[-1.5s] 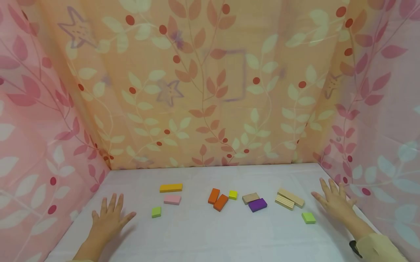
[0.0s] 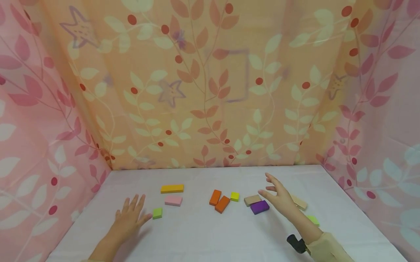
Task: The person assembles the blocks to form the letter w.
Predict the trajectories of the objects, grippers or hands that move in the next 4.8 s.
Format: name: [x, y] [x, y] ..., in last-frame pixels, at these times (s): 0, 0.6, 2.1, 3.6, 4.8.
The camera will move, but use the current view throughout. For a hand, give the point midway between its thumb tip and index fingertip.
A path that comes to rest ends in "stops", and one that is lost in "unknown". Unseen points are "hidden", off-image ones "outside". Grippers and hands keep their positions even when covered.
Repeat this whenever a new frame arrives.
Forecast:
pink block: [173, 201] [173, 201] [173, 201] [176, 202] [185, 208]
left hand: [146, 207] [147, 206] [147, 201] [162, 192] [165, 191]
right hand: [262, 183] [238, 187] [180, 197] [180, 204] [184, 207]

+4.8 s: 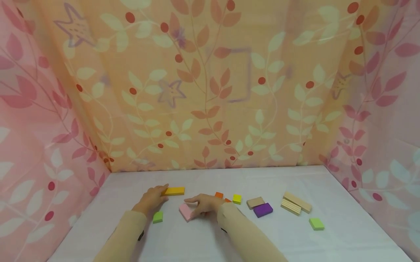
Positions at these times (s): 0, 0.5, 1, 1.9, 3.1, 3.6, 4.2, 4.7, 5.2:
long yellow block: [173, 191] [173, 192] [171, 193] [169, 214] [187, 230] [191, 229] stops
left hand: [166, 193] [166, 195] [163, 201] [161, 224] [185, 247] [190, 245] [190, 244] [189, 243] [194, 242]

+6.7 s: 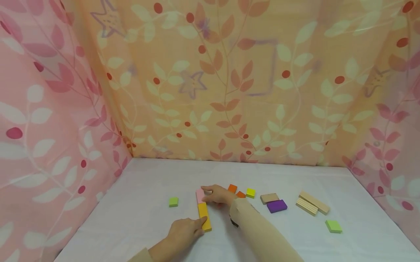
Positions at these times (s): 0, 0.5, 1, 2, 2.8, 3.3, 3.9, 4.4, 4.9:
light green square block: [173, 202] [173, 202] [173, 202] [188, 197] [216, 215] [219, 226] [218, 228] [218, 234] [216, 235]
left hand: [204, 228] [176, 217] [152, 211] [169, 209] [202, 209] stops
right hand: [200, 195] [192, 188] [175, 202] [190, 199] [216, 217] [220, 228] [220, 230] [219, 236] [218, 237]

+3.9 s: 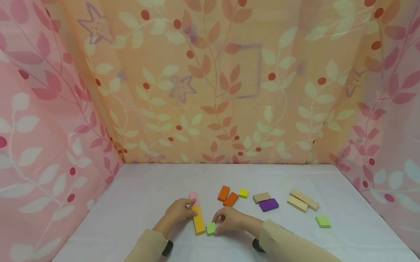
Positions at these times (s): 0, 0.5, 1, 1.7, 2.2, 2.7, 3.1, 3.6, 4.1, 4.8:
orange block: [231, 199] [231, 199] [231, 199] [231, 199] [231, 199] [230, 199] [229, 203] [225, 213] [221, 219] [220, 222]
right hand: [213, 231] [212, 237] [211, 238] [210, 234] [228, 203] [229, 201] [227, 207] [223, 217] [218, 224] [219, 223]

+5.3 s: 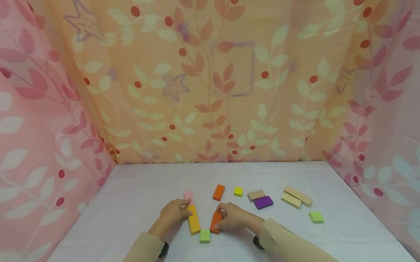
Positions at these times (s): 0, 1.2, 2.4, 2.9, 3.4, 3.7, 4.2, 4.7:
orange block: [219, 192] [219, 192] [221, 194] [222, 199] [221, 203] stops
right hand: [215, 223] [218, 191] [219, 196] [220, 202] [220, 204] [219, 204] [220, 205] [225, 199]

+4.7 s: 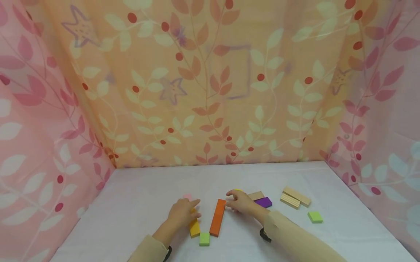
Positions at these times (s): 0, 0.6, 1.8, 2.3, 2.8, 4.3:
small yellow square block: [238, 191] [238, 191] [237, 193] [237, 193] [237, 193] [230, 197]
left hand: [199, 211] [220, 218] [189, 211] [189, 212] [209, 213] [220, 218]
right hand: [225, 201] [239, 196] [239, 196] [240, 195] [238, 197] [231, 200]

